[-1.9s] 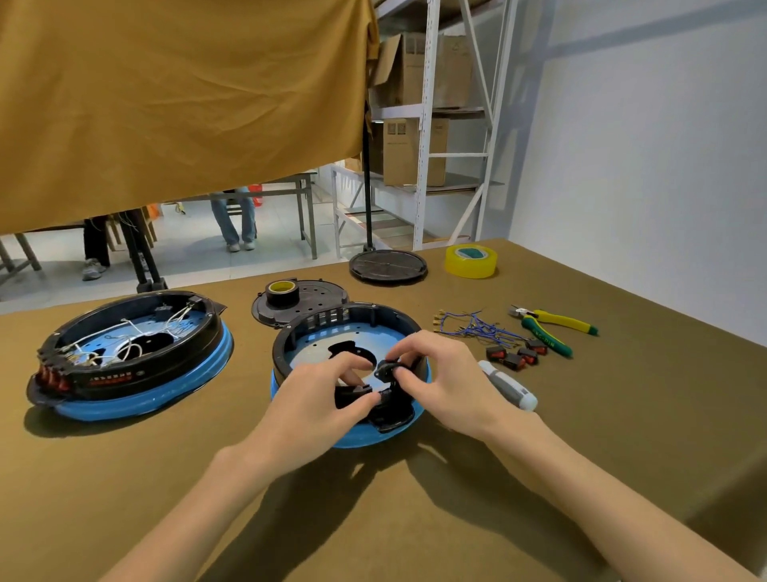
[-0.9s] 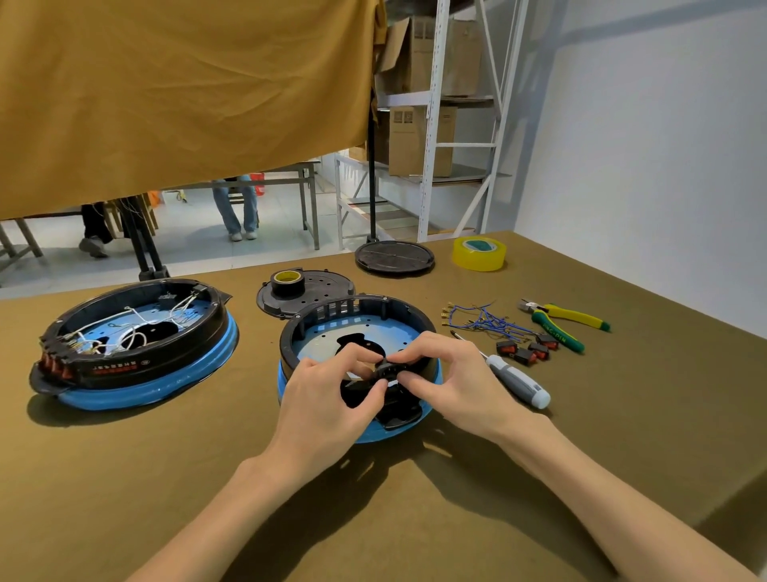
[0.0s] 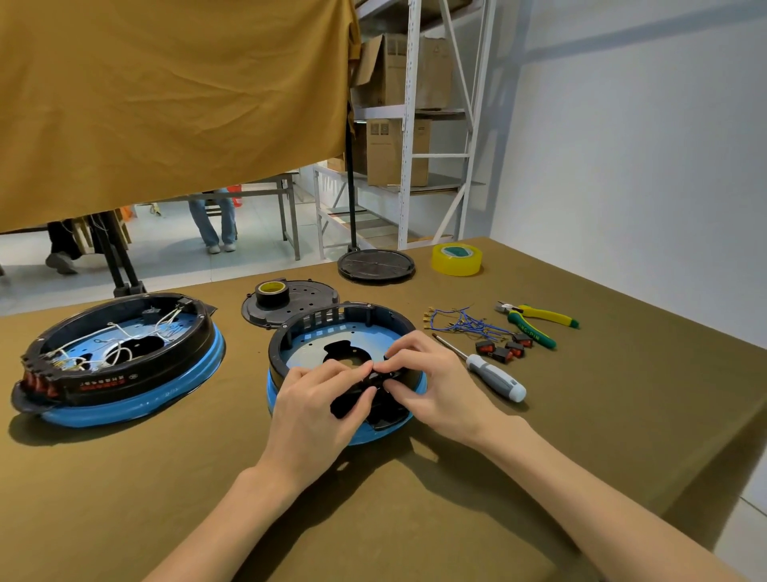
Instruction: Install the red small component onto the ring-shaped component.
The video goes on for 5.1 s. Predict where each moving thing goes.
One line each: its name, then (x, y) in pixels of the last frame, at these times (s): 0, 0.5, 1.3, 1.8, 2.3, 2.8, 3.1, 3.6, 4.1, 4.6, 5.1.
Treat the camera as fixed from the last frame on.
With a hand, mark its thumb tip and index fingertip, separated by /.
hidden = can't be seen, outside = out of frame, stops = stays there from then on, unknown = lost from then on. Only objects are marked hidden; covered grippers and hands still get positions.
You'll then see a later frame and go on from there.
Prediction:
gray-handled screwdriver: (487, 371) (487, 371) (472, 325) (391, 299) (398, 298) (390, 301) (390, 301) (376, 304) (365, 307) (369, 314) (377, 312)
left hand: (373, 393)/(370, 362) (377, 381)/(374, 354) (376, 382)/(373, 354) (378, 385)/(376, 358) (375, 387)/(376, 368) (375, 389)/(376, 372) (376, 390)/(377, 372) (373, 392)/(354, 345) (371, 394)/(359, 362) (373, 395)/(367, 374) (374, 390)/(370, 370)
right hand: (387, 380)/(375, 366) (388, 381)/(374, 367) (466, 327)/(470, 339) (363, 277)/(375, 317) (375, 277)/(378, 313) (368, 278)/(376, 317) (368, 280)/(378, 318) (355, 281)/(362, 321) (343, 285)/(355, 323) (344, 294)/(355, 335) (354, 294)/(363, 334)

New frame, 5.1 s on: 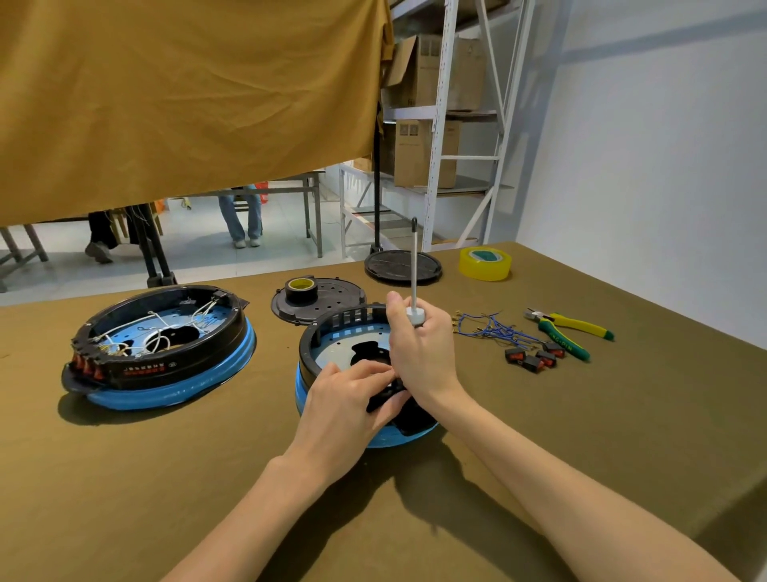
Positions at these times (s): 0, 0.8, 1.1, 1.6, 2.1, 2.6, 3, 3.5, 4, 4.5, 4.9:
black and blue ring-shaped housing: (374, 373) (373, 373) (375, 373) (378, 372) (377, 372) (378, 373) (378, 375) (377, 374) (378, 376) (388, 392) (388, 392)
gray-handled screwdriver: (415, 314) (409, 314) (458, 305) (481, 356) (522, 393) stops
small black socket: hidden hidden (415, 384) (415, 384) (415, 384) (392, 384) (389, 387) (357, 322) stops
red and black rocker switch: (515, 354) (515, 354) (515, 354) (515, 354) (515, 354) (515, 354) (515, 354) (515, 354) (515, 354) (497, 351) (481, 347)
left hand: (406, 392)/(401, 371) (401, 406)/(398, 380) (406, 391)/(404, 365) (401, 399)/(409, 375) (394, 401)/(382, 383) (395, 400)/(381, 386) (395, 403)/(380, 389) (395, 403)/(378, 390) (404, 408)/(380, 391) (369, 373)/(383, 372) (367, 370)/(381, 379)
right hand: (389, 295)/(397, 335) (384, 296)/(382, 336) (433, 284)/(436, 311) (475, 348)/(485, 340) (388, 344)/(377, 356) (367, 359)/(399, 381) (367, 364)/(395, 385) (380, 327)/(391, 338) (393, 347)/(402, 369) (458, 322)/(460, 335) (509, 351)/(515, 341)

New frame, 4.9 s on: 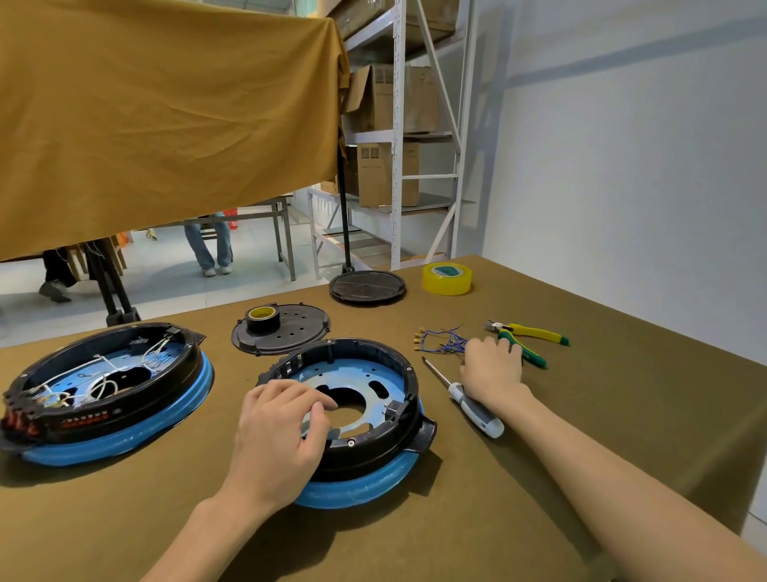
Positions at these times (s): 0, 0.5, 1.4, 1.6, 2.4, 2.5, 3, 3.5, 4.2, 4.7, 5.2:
black and blue ring-shaped housing: (343, 420) (345, 419) (334, 407) (323, 409) stops
red and black rocker switch: (434, 365) (411, 364) (395, 361) (373, 386) (378, 424) (377, 425) (376, 409) (385, 418) (374, 432) (372, 428) (372, 423)
left hand: (318, 399)/(337, 407) (368, 441)/(368, 439) (344, 441)/(351, 416) (378, 437)/(375, 401) (364, 428)/(383, 406) (363, 426)/(383, 406) (359, 419)/(367, 398) (364, 428)/(367, 394) (366, 413)/(373, 404) (360, 416)/(370, 406) (376, 413)/(372, 396)
right hand: (469, 364)/(475, 354) (398, 366)/(391, 343) (376, 357)/(381, 322) (369, 393)/(375, 372) (370, 422)/(365, 399) (369, 423)/(363, 398) (369, 418)/(375, 391) (376, 421)/(382, 388) (366, 435)/(372, 418) (368, 430)/(369, 423) (373, 431)/(375, 413)

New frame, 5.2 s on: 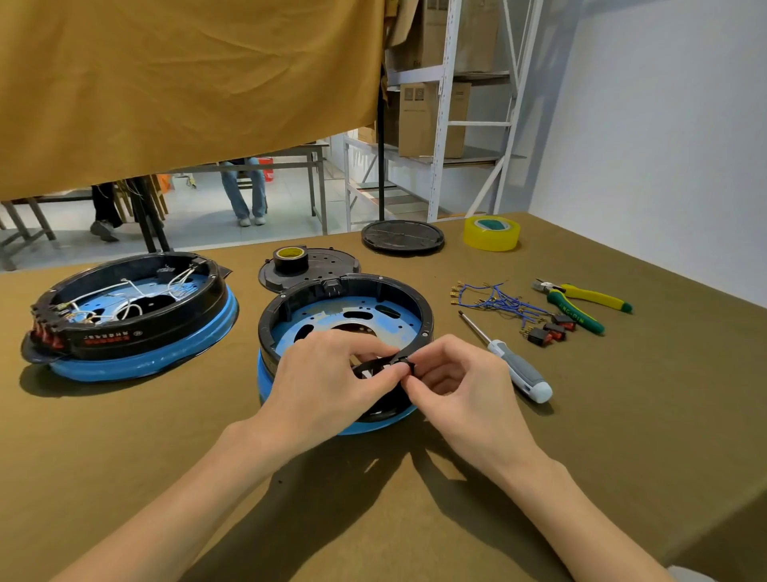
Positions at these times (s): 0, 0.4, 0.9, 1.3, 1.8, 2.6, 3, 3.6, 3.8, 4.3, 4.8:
black and blue ring-shaped housing: (345, 352) (345, 349) (343, 350) (343, 350) (341, 349) (337, 348) (338, 350) (333, 348) (328, 347) (334, 344) (335, 344)
red and black rocker switch: (539, 337) (539, 337) (539, 337) (539, 337) (539, 337) (539, 337) (539, 337) (539, 337) (539, 337) (526, 322) (512, 307)
left hand: (408, 360)/(405, 342) (404, 355)/(403, 344) (406, 353)/(399, 349) (402, 354)/(399, 347) (406, 351)/(398, 328) (401, 352)/(400, 328) (402, 365)/(397, 337) (396, 354)/(391, 337) (398, 344)/(391, 323) (394, 353)/(395, 329) (390, 364)/(396, 326)
right hand: (402, 380)/(406, 360) (402, 374)/(411, 369) (404, 388)/(412, 373) (401, 388)/(411, 371) (403, 381)/(415, 376) (398, 379)/(400, 378) (395, 384)/(401, 378) (395, 376)/(406, 370) (396, 370)/(406, 369) (534, 331)/(540, 330) (506, 312)/(507, 299)

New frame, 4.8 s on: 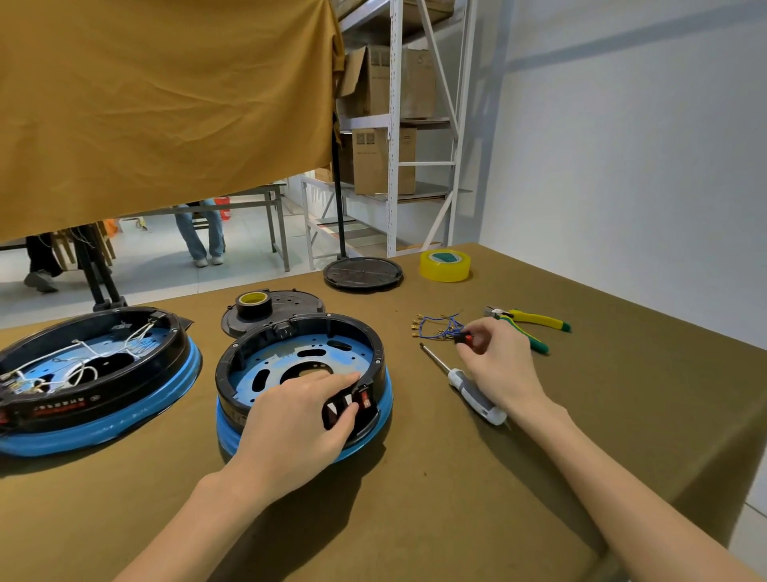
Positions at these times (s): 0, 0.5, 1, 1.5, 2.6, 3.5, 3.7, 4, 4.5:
red and black rocker switch: (465, 338) (372, 371) (361, 388) (365, 390) (352, 396) (350, 397) stops
left hand: (358, 403)/(361, 366) (340, 395)/(348, 364) (352, 389)/(366, 368) (360, 400)/(365, 383) (343, 409)/(353, 380) (352, 415)/(350, 383) (350, 415)/(346, 379) (344, 409)/(347, 376) (326, 411)/(344, 378)
right hand: (460, 342)/(460, 330) (377, 382)/(377, 355) (362, 408)/(358, 368) (378, 399)/(363, 367) (355, 405)/(352, 384) (350, 406)/(348, 389) stops

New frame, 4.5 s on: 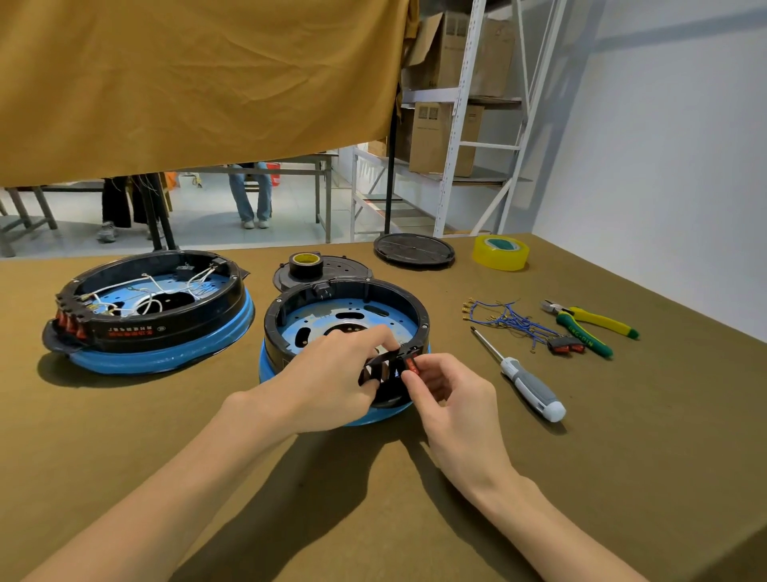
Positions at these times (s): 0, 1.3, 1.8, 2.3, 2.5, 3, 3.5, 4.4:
left hand: (377, 377)/(399, 347) (399, 354)/(398, 345) (396, 346)/(398, 341) (397, 347)/(399, 343) (404, 345)/(402, 347) (403, 339)/(398, 348) (400, 341)/(399, 349) (399, 350)/(401, 339)

